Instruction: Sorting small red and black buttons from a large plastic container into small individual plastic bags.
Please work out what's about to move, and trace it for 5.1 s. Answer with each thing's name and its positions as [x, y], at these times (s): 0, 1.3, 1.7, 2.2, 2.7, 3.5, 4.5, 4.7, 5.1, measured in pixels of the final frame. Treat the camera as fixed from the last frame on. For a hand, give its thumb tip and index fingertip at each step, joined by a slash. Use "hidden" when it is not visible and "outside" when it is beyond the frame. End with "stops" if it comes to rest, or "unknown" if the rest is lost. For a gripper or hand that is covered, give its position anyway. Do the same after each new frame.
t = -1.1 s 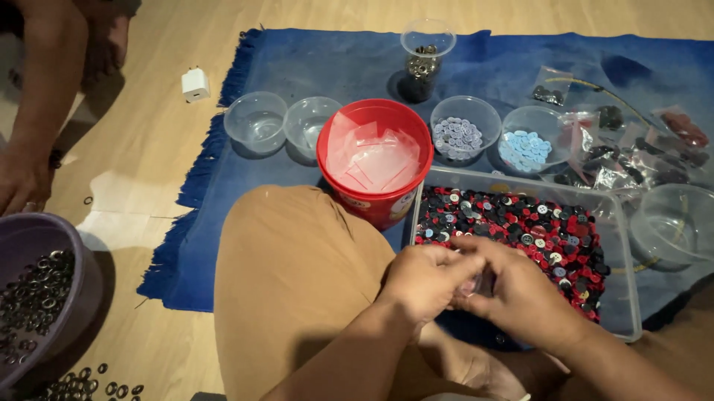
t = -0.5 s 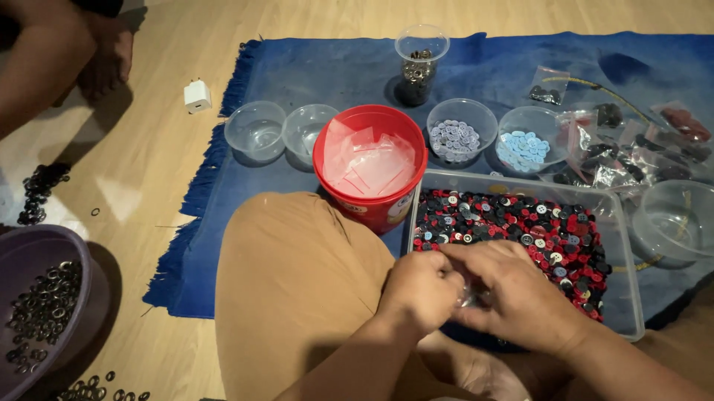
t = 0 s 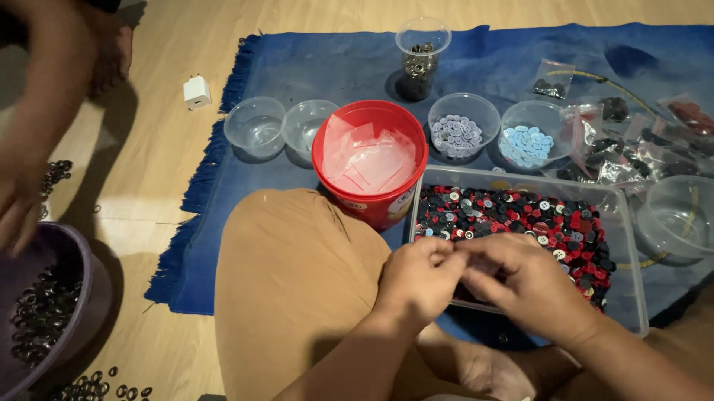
small clear plastic bag: [469, 271] [453, 255] [459, 256] [466, 245] [473, 247] [456, 225] [476, 263] [476, 263] [475, 257]
left hand: [458, 259]/[453, 258] [481, 268]/[456, 245] [478, 273]/[460, 246] [470, 262]/[464, 226] [476, 263]/[468, 212] [450, 237]/[451, 216] [459, 274]/[469, 260] [461, 272]/[465, 261] [463, 270]/[465, 254]
right hand: [474, 281]/[463, 252] [482, 288]/[470, 276] [501, 270]/[494, 263] [484, 257]/[470, 254] [492, 250]/[488, 250] [515, 235]/[515, 240] [525, 261]/[522, 267] [523, 248]/[520, 260] [516, 251]/[517, 264]

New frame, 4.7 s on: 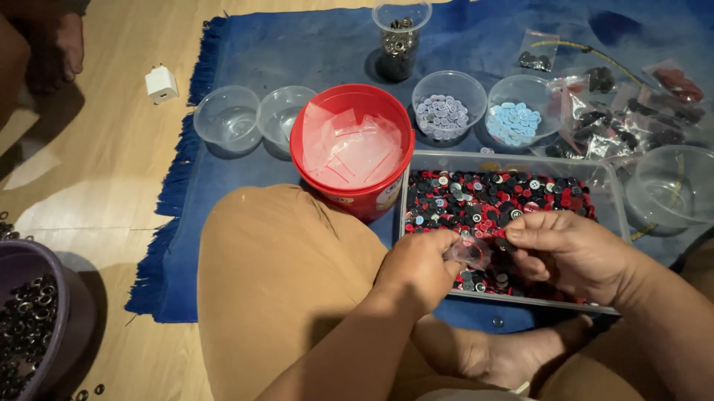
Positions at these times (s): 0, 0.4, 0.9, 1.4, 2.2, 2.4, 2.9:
small clear plastic bag: [469, 253] [467, 247] [468, 248] [456, 249] [450, 236] [454, 237] [460, 241]
left hand: [453, 264]/[457, 251] [456, 261]/[457, 245] [456, 260]/[457, 254] [450, 265]/[457, 252] [453, 243]/[445, 218] [454, 248]/[447, 221] [452, 257]/[449, 230]
right hand: [516, 234]/[513, 246] [508, 237]/[509, 250] [500, 230]/[496, 239] [470, 256]/[469, 248] [552, 203]/[549, 188] [523, 232]/[517, 218] [521, 219]/[510, 219]

